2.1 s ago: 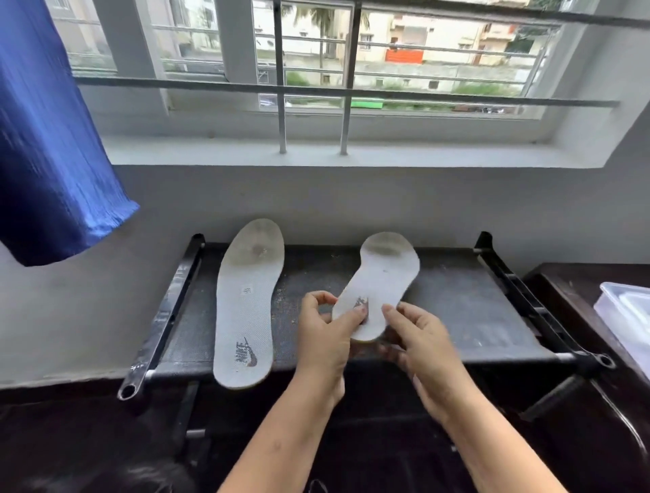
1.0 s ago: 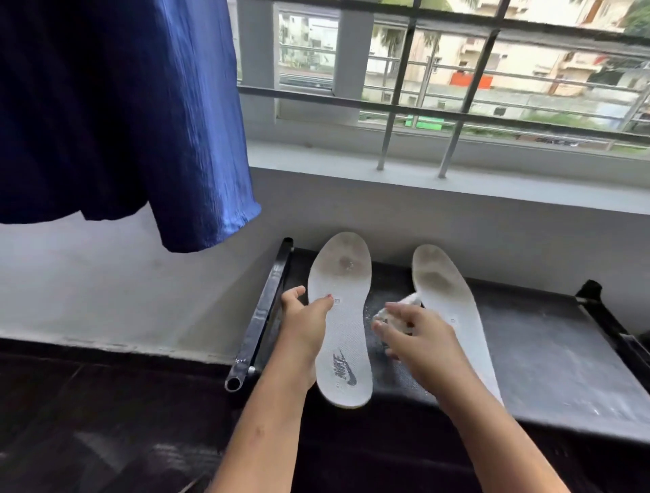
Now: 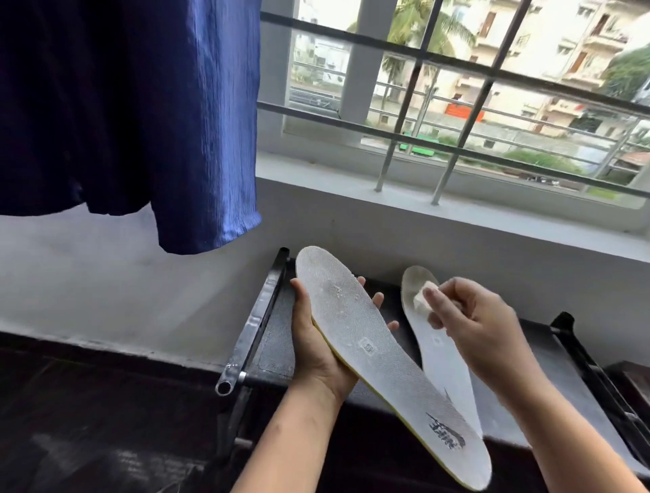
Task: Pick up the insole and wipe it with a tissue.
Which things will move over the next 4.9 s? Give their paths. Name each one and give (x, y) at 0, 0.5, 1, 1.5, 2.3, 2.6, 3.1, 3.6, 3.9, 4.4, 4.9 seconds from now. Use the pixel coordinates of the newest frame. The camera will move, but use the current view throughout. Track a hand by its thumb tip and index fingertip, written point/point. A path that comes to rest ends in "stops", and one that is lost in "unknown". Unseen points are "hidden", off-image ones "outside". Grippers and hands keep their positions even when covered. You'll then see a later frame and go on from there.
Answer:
white Nike insole: (381, 361) (374, 355) (382, 359) (363, 351) (355, 355) (354, 356) (351, 353) (334, 354) (352, 355) (327, 348) (332, 342)
white tissue: (425, 300) (343, 281) (345, 266) (327, 234) (317, 248) (316, 272) (330, 267) (301, 320) (325, 233) (321, 366) (334, 344)
left hand: (300, 280)/(360, 276) (299, 278)/(359, 274) (311, 276)/(368, 273) (285, 274)/(346, 266) (285, 272)/(348, 270) (281, 272)/(354, 273) (277, 268)/(350, 270) (263, 268)/(338, 272) (276, 264)/(340, 257) (261, 265)/(321, 264) (272, 268)/(327, 261)
right hand: (424, 289)/(430, 313) (354, 280)/(351, 282) (356, 280)/(344, 278) (324, 226)/(322, 231) (337, 263)/(318, 265) (340, 291)/(310, 286) (348, 291)/(319, 279) (315, 332)/(291, 335) (341, 239)/(324, 231) (335, 370)/(321, 380) (355, 362)/(323, 368)

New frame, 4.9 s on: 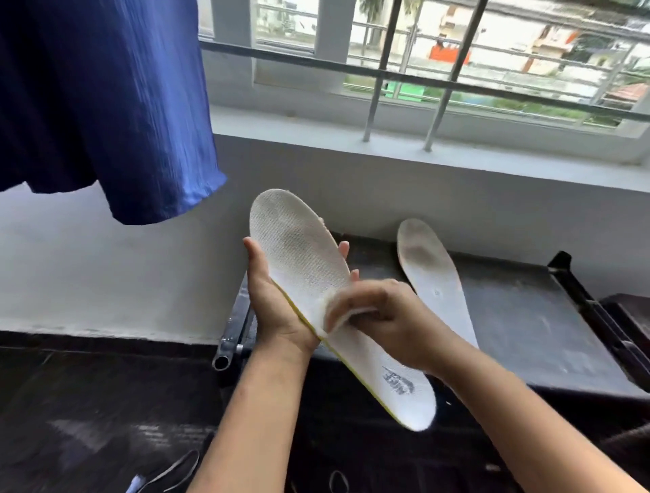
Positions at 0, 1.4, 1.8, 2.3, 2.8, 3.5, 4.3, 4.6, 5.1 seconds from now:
white Nike insole: (330, 305) (360, 300) (324, 280) (304, 264) (279, 239) (262, 251) (184, 238) (154, 239) (198, 269)
white tissue: (333, 307) (403, 324) (373, 379) (373, 408) (331, 273) (351, 178) (190, 334) (297, 308) (277, 259)
left hand: (257, 234)/(317, 221) (314, 261)/(367, 253) (297, 268)/(349, 259) (278, 264)/(331, 249) (233, 241)/(305, 230) (162, 203)/(311, 221) (95, 225)/(241, 217) (62, 219)/(208, 209) (103, 240)/(249, 243)
right hand: (357, 322)/(323, 332) (417, 336)/(396, 321) (383, 395)/(358, 382) (390, 410)/(365, 416) (359, 284)/(331, 272) (376, 163)/(340, 156) (255, 349)/(166, 336) (368, 277)/(294, 307) (343, 258)/(283, 256)

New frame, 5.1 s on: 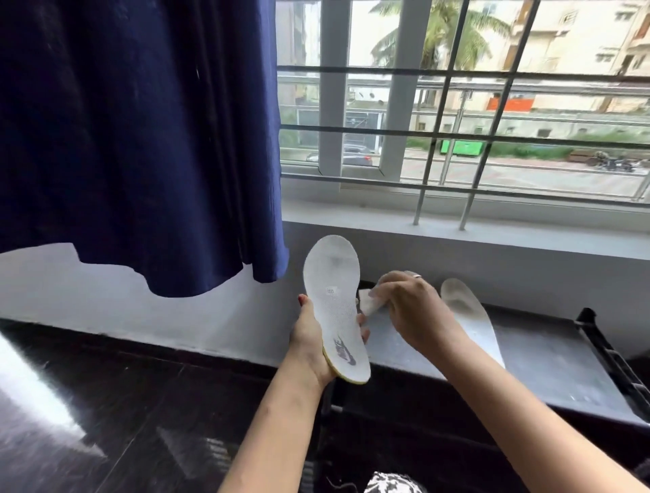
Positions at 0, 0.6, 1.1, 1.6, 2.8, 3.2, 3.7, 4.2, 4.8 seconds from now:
white Nike insole: (335, 305) (343, 305) (375, 310) (392, 333) (404, 370) (392, 366) (385, 368) (380, 369) (382, 354)
white tissue: (369, 302) (345, 340) (361, 313) (426, 290) (410, 284) (432, 302) (437, 276) (424, 284) (362, 321)
left hand: (301, 291)/(356, 294) (315, 288)/(372, 303) (349, 294)/(395, 304) (359, 310)/(406, 322) (368, 309)/(414, 311) (358, 309)/(409, 321) (352, 304)/(401, 316) (344, 311)/(390, 320) (348, 304)/(395, 305)
right hand: (398, 303)/(371, 301) (367, 352)/(344, 349) (383, 321)/(365, 320) (449, 293)/(421, 287) (438, 295)/(415, 291) (437, 300)/(435, 301) (455, 276)/(443, 272) (449, 287)/(424, 273) (394, 333)/(364, 314)

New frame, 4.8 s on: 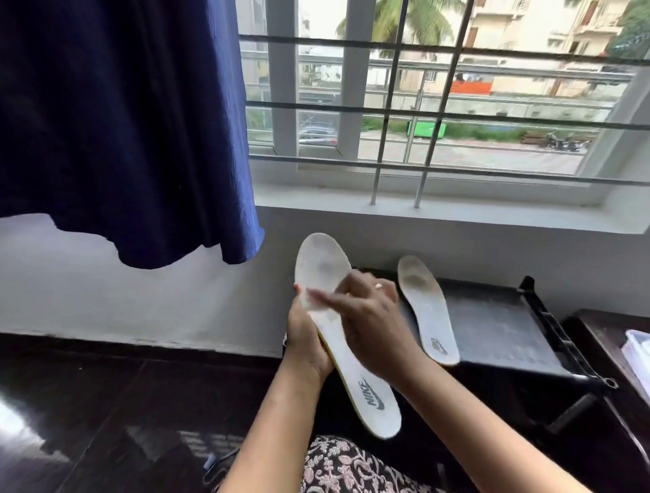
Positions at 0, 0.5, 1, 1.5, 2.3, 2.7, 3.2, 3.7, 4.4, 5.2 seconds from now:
white Nike insole: (335, 331) (331, 337) (328, 340) (331, 331) (301, 301) (332, 285) (321, 272) (327, 258) (308, 268) (345, 293)
white tissue: (310, 300) (351, 328) (369, 321) (340, 282) (401, 341) (374, 300) (346, 325) (358, 329) (392, 365) (384, 301)
left hand: (300, 284)/(347, 283) (293, 295)/(339, 300) (288, 303)/(322, 300) (300, 286)/(338, 282) (273, 260)/(303, 260) (326, 271)/(352, 273) (326, 283)/(355, 280) (332, 271)/(353, 272) (315, 273)/(328, 270) (325, 275)/(372, 286)
right hand: (342, 310)/(312, 293) (358, 329)/(340, 323) (392, 315)/(363, 308) (361, 290)/(338, 252) (416, 346)/(393, 330) (373, 320)/(358, 294) (364, 338)/(342, 337) (384, 346)/(363, 346) (405, 358)/(395, 366) (400, 302)/(380, 285)

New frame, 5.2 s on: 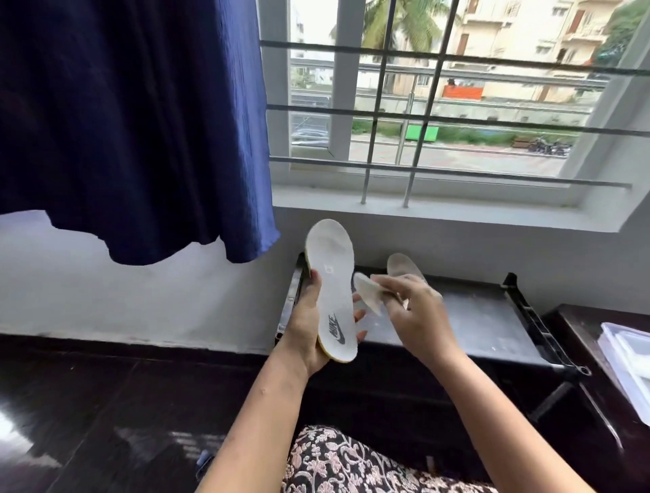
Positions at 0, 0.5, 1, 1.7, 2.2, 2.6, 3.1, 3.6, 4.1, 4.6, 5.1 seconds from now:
white Nike insole: (333, 285) (359, 325) (360, 337) (355, 355) (346, 358) (354, 375) (309, 297) (387, 337) (318, 315) (320, 313) (307, 293)
white tissue: (370, 292) (348, 302) (347, 288) (342, 270) (327, 274) (317, 268) (305, 261) (302, 267) (334, 282) (366, 297) (361, 290)
left hand: (315, 268)/(360, 278) (316, 265)/(371, 320) (319, 273)/(334, 259) (293, 273)/(348, 268) (298, 268)/(346, 264) (301, 270)/(352, 276) (271, 278)/(323, 262) (321, 279)/(341, 275) (237, 275)/(267, 258) (243, 261)/(273, 254) (311, 279)/(341, 283)
right hand: (385, 293)/(366, 277) (341, 308)/(343, 303) (343, 293)/(347, 301) (361, 278)/(339, 259) (353, 287)/(326, 264) (316, 282)/(314, 291) (324, 275)/(307, 256) (318, 281)/(304, 259) (415, 338)/(407, 342) (377, 306)/(359, 295) (361, 289)/(354, 305)

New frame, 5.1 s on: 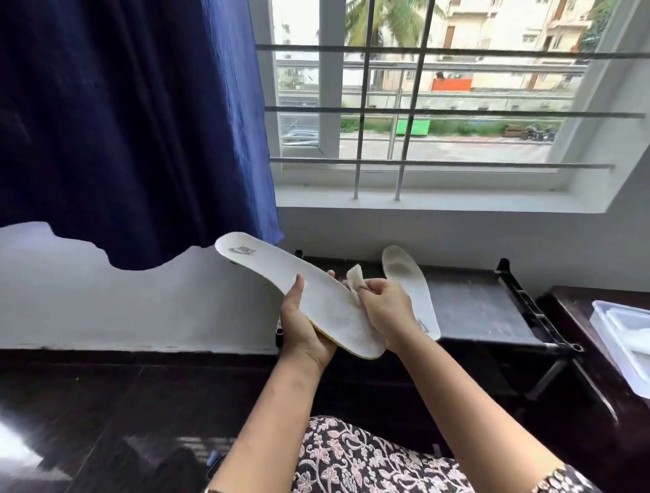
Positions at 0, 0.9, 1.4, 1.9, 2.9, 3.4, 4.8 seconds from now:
white Nike insole: (303, 287) (292, 259) (284, 252) (290, 265) (332, 304) (328, 288) (325, 286)
white Nike insole: (414, 291) (414, 291) (414, 291) (414, 291) (414, 291) (407, 283) (364, 284)
white tissue: (355, 281) (325, 312) (338, 327) (354, 346) (385, 307) hidden (380, 295)
left hand: (306, 273)/(336, 275) (286, 261)/(324, 264) (274, 254)/(311, 250) (373, 267)/(301, 248) (319, 310)/(322, 294) (318, 293)/(318, 283) (325, 303)/(325, 287)
right hand: (355, 280)/(350, 296) (354, 329)/(330, 327) (361, 346)/(338, 352) (371, 344)/(355, 336) (394, 300)/(387, 298) (410, 295)/(413, 284) (386, 308)/(386, 284)

